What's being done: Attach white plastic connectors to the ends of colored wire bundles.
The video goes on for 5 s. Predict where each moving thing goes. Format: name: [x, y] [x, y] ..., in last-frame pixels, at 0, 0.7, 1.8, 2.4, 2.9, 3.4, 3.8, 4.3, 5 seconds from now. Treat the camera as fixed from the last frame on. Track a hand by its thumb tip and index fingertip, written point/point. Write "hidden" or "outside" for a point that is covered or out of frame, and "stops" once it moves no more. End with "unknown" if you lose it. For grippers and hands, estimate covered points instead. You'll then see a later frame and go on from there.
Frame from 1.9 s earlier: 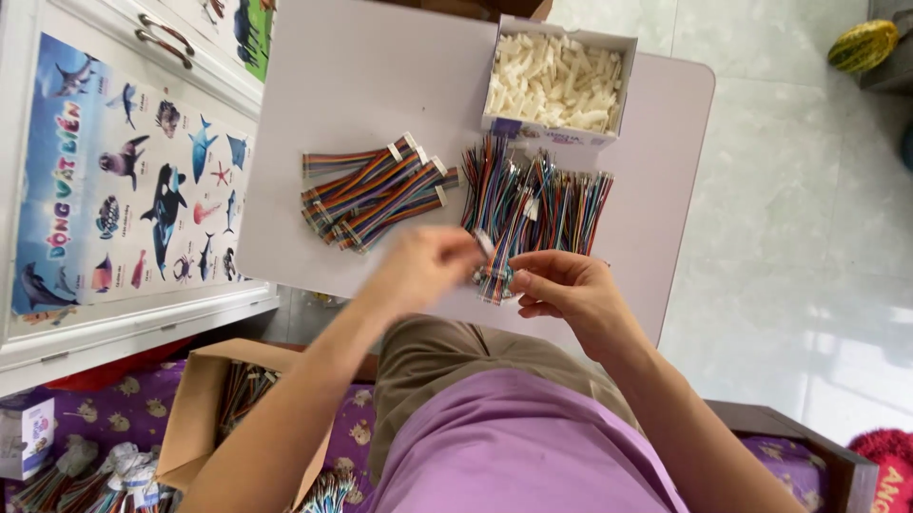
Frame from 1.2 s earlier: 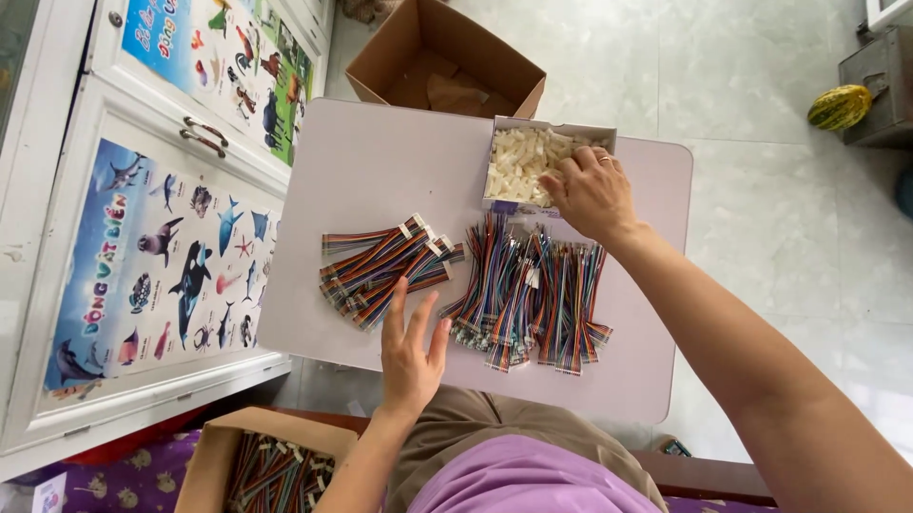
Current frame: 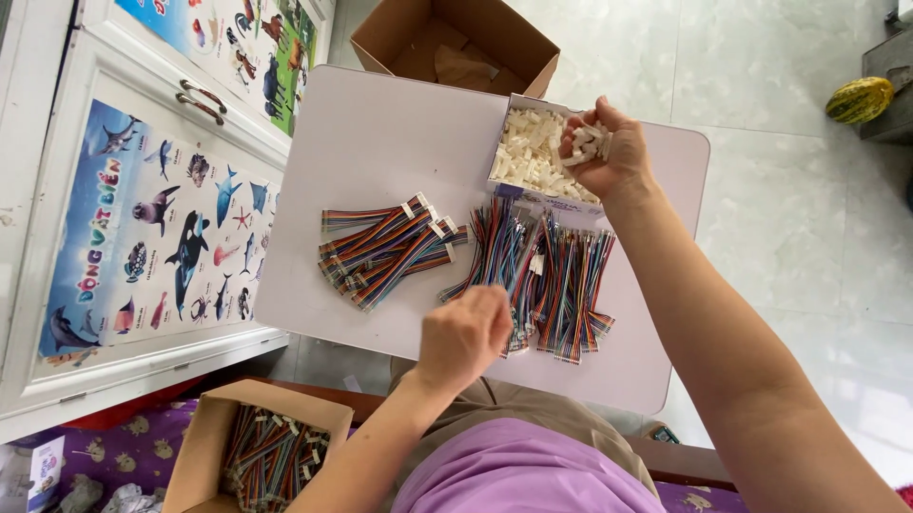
handful of white plastic connectors: [586, 144] hidden hidden hidden [613, 351] [604, 352] [596, 353] [588, 354] [583, 349]
multicolored wire bundle: [519, 262] [492, 260] [527, 283] [515, 349] [522, 384] [518, 386] [514, 392] [505, 368] [497, 377]
left hand: [508, 303]/[502, 306] [479, 297]/[451, 267] [545, 313]/[554, 314] [535, 292]/[549, 290] [560, 331]/[572, 335] [560, 335]/[574, 339] [558, 334]/[572, 338] [554, 321]/[566, 327] [540, 345]/[550, 354]
right hand: [602, 93]/[590, 114] [584, 267]/[561, 277] [540, 351]/[529, 366] [550, 361]/[530, 362] [584, 298]/[554, 313] [580, 301]/[545, 307] [568, 298]/[544, 309] [564, 293]/[547, 305] [560, 314]/[548, 302]

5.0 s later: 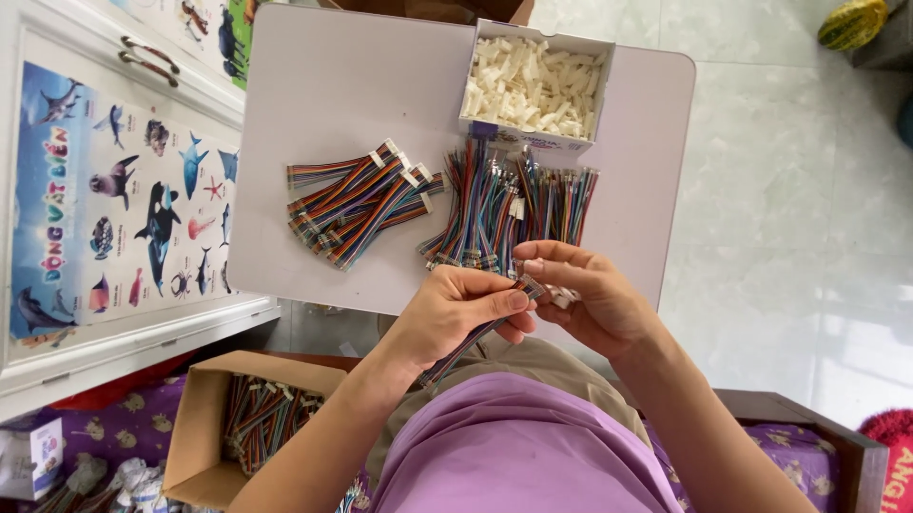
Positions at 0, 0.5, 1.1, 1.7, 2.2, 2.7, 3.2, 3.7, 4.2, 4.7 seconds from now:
handful of white plastic connectors: [565, 298] [585, 309] [593, 312] [590, 314] [579, 278] [564, 281] [558, 288] [565, 272] hidden hidden
multicolored wire bundle: [478, 332] [452, 331] [414, 328] [429, 322] [429, 322] [434, 320] [444, 304] [457, 283] [366, 183] [345, 191]
white plastic connector: hidden [517, 281] [521, 295] [515, 292] [512, 287] [507, 280] [503, 283] [506, 269] [397, 157] [384, 160]
left hand: [519, 296]/[530, 304] [522, 299]/[533, 304] [505, 305]/[506, 319] [507, 300]/[506, 312] [509, 303]/[500, 314] [513, 300]/[510, 310] [502, 296]/[494, 310] [504, 283]/[494, 297] [416, 177]/[409, 161] [531, 279]/[527, 272]
right hand: [540, 264]/[527, 254] [551, 277]/[533, 276] [555, 283]/[534, 280] [549, 284]/[530, 279] [536, 282]/[525, 274] [521, 290]/[517, 285] [516, 288]/[514, 284] [521, 273]/[518, 267] [587, 241]/[582, 265] [553, 289]/[557, 296]

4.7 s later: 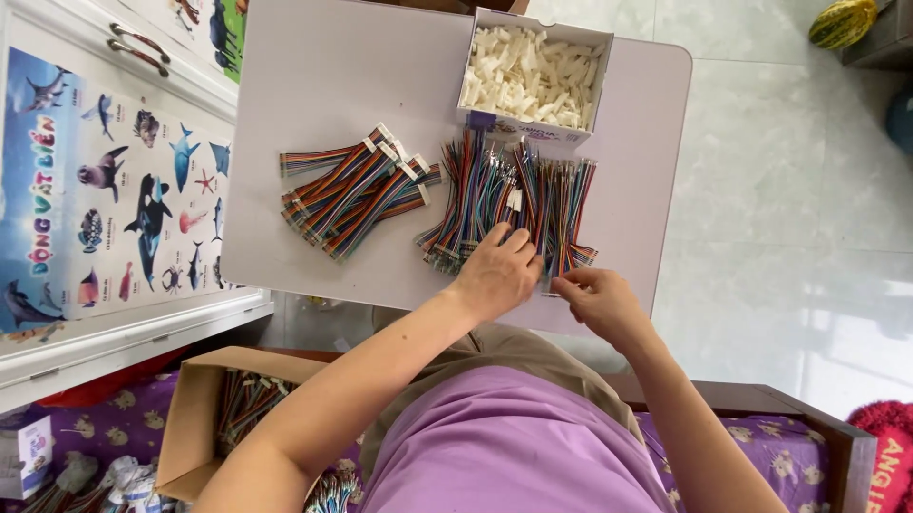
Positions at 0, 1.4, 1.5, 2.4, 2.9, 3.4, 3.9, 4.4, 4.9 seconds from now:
handful of white plastic connectors: hidden hidden hidden [556, 283] [585, 290] [587, 306] [589, 307] [596, 305] [588, 275]
multicolored wire bundle: hidden [500, 280] [501, 302] [494, 304] [486, 309] [455, 318] [456, 308] [451, 306] [449, 305]
white plastic connector: hidden hidden hidden hidden [553, 258] [539, 278] [540, 283] [534, 280] [527, 273]
left hand: [531, 273]/[527, 267] [526, 223]/[538, 224] [548, 259]/[554, 265] [541, 252]/[555, 261] [526, 282]/[540, 287] [516, 297]/[516, 310] [521, 292]/[517, 305] [519, 291]/[517, 299] [518, 291]/[511, 298]
right hand: [553, 284]/[556, 291] [552, 292]/[533, 296] [584, 232]/[555, 239] [562, 229]/[539, 235] [562, 249]/[542, 237] [555, 274]/[539, 269] [559, 280]/[542, 272] [551, 276]/[535, 271] [531, 278]/[528, 271]

